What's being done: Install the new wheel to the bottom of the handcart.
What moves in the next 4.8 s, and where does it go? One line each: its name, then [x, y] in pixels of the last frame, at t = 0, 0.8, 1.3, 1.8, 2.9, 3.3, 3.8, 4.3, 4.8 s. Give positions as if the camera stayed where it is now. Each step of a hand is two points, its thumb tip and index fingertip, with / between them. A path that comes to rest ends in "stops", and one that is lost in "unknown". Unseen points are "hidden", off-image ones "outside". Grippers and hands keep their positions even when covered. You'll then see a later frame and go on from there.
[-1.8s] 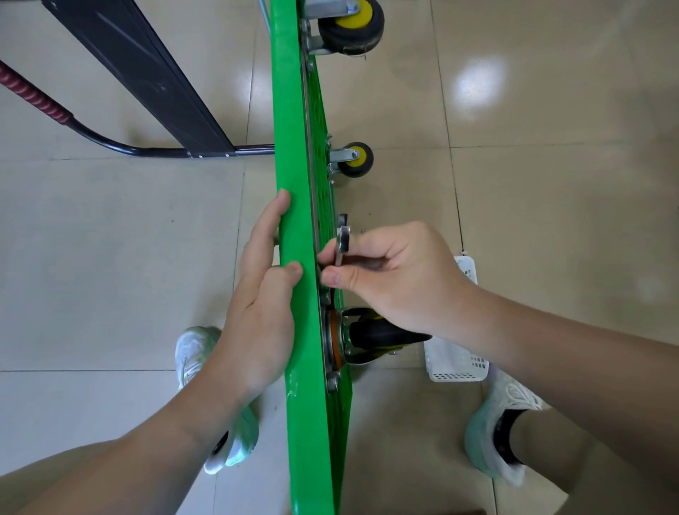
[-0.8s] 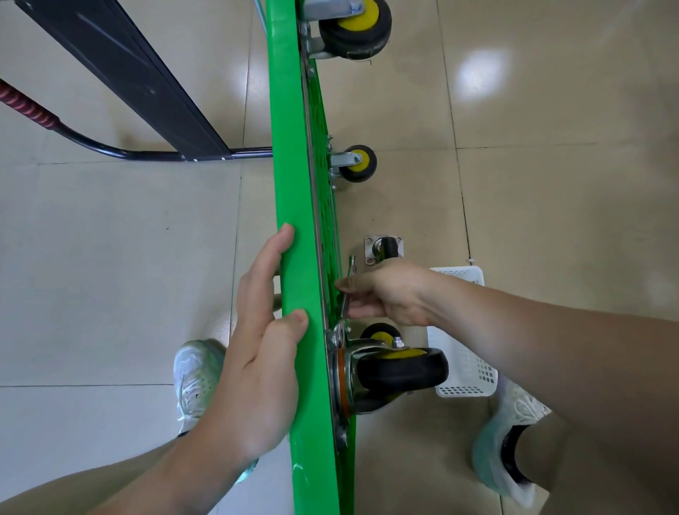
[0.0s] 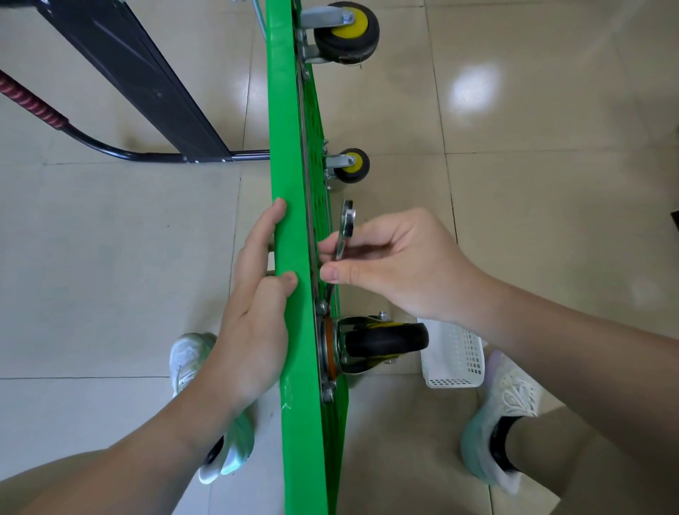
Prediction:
green platform handcart: [300, 202] [297, 193] [295, 173] [299, 184] [300, 206] [299, 192] [297, 188] [301, 207] [300, 215]
silver open-end wrench: [339, 251] [329, 245] [335, 273] [351, 230] [331, 236] [332, 252] [342, 228] [342, 249] [330, 267]
right hand: [327, 276]/[323, 248] [320, 258]/[310, 234] [327, 268]/[330, 275] [344, 221]/[343, 223] [321, 255]/[313, 234] [322, 252]/[320, 248] [333, 225]/[331, 205] [327, 268]/[329, 249] [315, 286]/[311, 266]

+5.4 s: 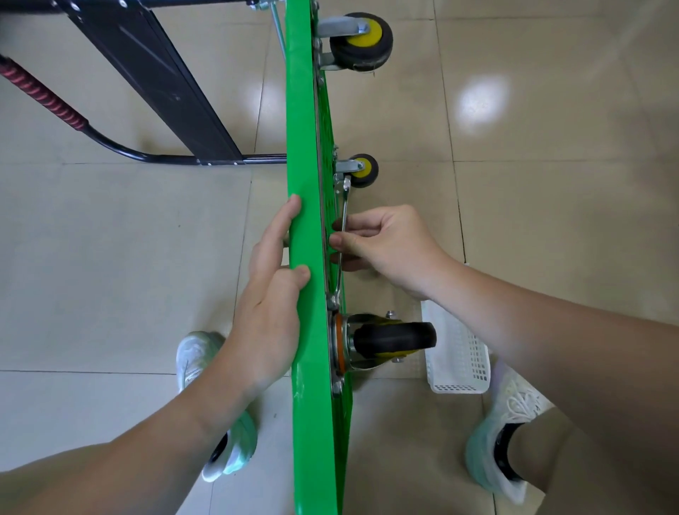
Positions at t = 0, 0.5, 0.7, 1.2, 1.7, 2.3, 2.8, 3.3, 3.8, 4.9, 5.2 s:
green platform handcart: [313, 202] [310, 182] [310, 184] [314, 205] [315, 214] [314, 188] [312, 183] [314, 207] [313, 213] [308, 179] [309, 181]
silver open-end wrench: [343, 240] [350, 253] [357, 208] [350, 258] [343, 238] [347, 258] [363, 221] [351, 250] [341, 236] [350, 260] [353, 222]
left hand: [299, 275]/[300, 193] [301, 275]/[302, 192] [299, 275]/[300, 192] [295, 274]/[303, 194] [295, 272]/[303, 194] [301, 274]/[302, 192] [299, 277]/[300, 193] [298, 274]/[299, 195] [297, 273]/[302, 195] [315, 270]/[306, 191] [314, 267]/[305, 189]
right hand: [331, 239]/[328, 230] [343, 239]/[344, 244] [350, 202]/[348, 194] [336, 282]/[333, 253] [332, 253]/[328, 233] [336, 250]/[339, 251] [356, 218]/[356, 215] [336, 274]/[334, 250] [328, 254]/[323, 233] [342, 250]/[343, 246] [348, 211]/[348, 213]

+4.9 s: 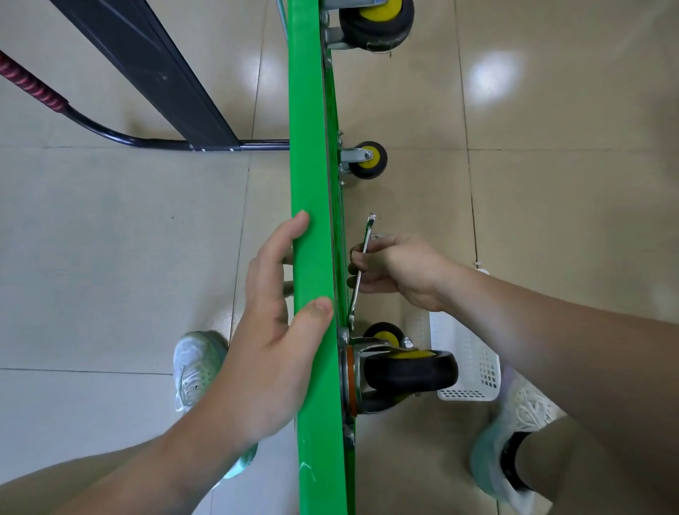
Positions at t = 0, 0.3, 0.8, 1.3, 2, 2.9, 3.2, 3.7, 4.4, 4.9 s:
green platform handcart: [317, 202] [319, 204] [323, 236] [316, 245] [311, 230] [315, 193] [321, 205] [320, 237] [317, 246] [313, 243]
silver open-end wrench: [360, 272] [367, 239] [367, 279] [358, 290] [350, 266] [347, 268] [353, 261] [374, 273] [361, 291] [350, 259]
left hand: [326, 313]/[315, 217] [324, 310]/[314, 212] [329, 304]/[314, 211] [315, 295]/[311, 215] [320, 299]/[318, 210] [334, 287]/[312, 217] [337, 281]/[320, 213] [323, 274]/[313, 208] [312, 279]/[299, 204] [314, 278]/[289, 209]
right hand: [351, 261]/[351, 256] [361, 226]/[361, 229] [350, 285]/[346, 282] [339, 303]/[329, 298] [336, 257]/[332, 253] [330, 251]/[339, 252] [342, 239]/[344, 236] [356, 270]/[361, 261] [345, 287]/[339, 285] [339, 263]/[336, 261]

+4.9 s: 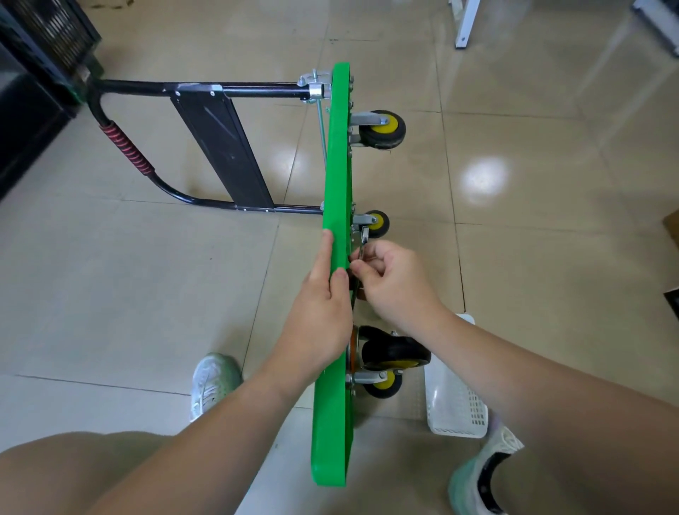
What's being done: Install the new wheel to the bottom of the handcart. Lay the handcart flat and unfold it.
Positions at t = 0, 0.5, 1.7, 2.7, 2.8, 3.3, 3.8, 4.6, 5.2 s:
green platform handcart: [337, 244] [338, 240] [337, 225] [340, 246] [339, 250] [336, 250] [344, 220] [290, 132] [290, 132]
silver open-end wrench: [359, 260] [356, 258] [355, 264] [423, 273] [446, 299] [459, 392] [451, 357] hidden hidden
left hand: [337, 264]/[325, 225] [342, 270]/[325, 228] [346, 277]/[328, 223] [344, 270]/[327, 227] [344, 267]/[327, 223] [341, 269]/[328, 227] [338, 281]/[326, 237] unknown
right hand: [352, 262]/[349, 261] [347, 260]/[347, 264] [345, 255]/[345, 259] [419, 257]/[425, 259] [443, 284]/[450, 292] [458, 397]/[463, 398] [459, 380]/[460, 377] unknown

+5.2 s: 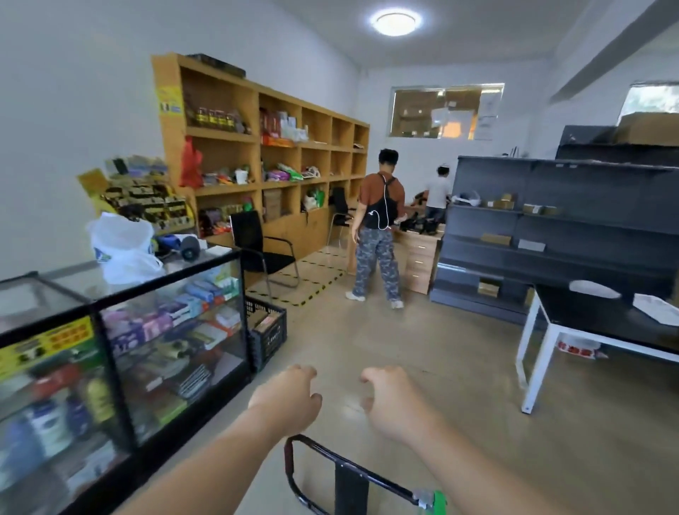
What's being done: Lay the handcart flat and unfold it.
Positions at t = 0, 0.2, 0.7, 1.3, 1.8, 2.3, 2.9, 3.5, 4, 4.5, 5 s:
green platform handcart: [424, 505] [424, 505] [424, 505] [424, 505] [424, 505] [424, 505] [424, 505] [424, 505] outside outside [385, 507]
left hand: [319, 388]/[316, 364] [258, 375]/[261, 357] [140, 323]/[151, 313] [193, 272]/[202, 266] [257, 248]/[264, 243] [350, 271]/[360, 272] [384, 340]/[391, 350] [345, 392]/[344, 407] [332, 447]/[326, 465] [329, 450]/[326, 458] [330, 425]/[329, 433]
right hand: [366, 401]/[358, 380] [308, 384]/[297, 361] [155, 319]/[169, 306] [203, 272]/[209, 268] [268, 244]/[275, 242] [354, 270]/[363, 271] [370, 339]/[377, 349] [321, 382]/[318, 393] [311, 432]/[305, 444] [300, 431]/[301, 432] [309, 408]/[307, 422]

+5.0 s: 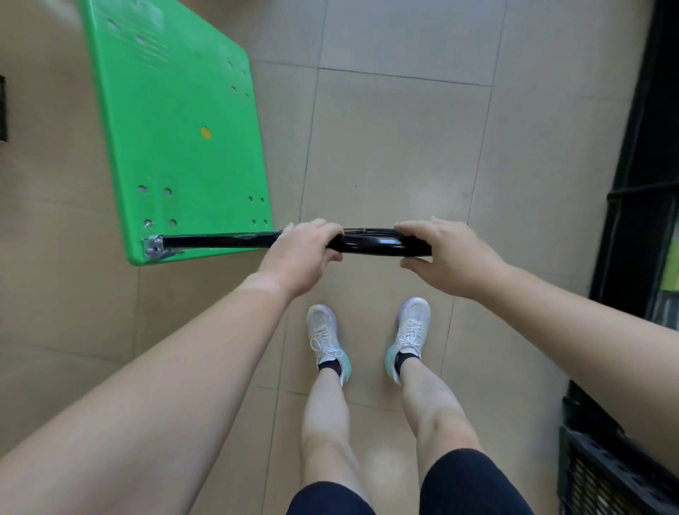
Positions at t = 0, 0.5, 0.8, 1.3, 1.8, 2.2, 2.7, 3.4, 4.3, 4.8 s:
green platform handcart: [191, 133] [152, 135] [151, 140] [184, 153] [227, 233] [189, 282] [172, 298] [123, 321] [103, 352] [154, 358]
left hand: [339, 251]/[339, 237] [305, 275]/[309, 261] [282, 282]/[281, 259] [286, 290]/[303, 267] [342, 400]/[352, 362] [277, 503]/[283, 471] outside outside outside outside
right hand: [404, 260]/[395, 229] [360, 289]/[353, 251] [363, 284]/[359, 258] [403, 271]/[403, 266] [464, 358]/[460, 349] [360, 476]/[350, 431] [304, 500]/[295, 463] outside outside outside

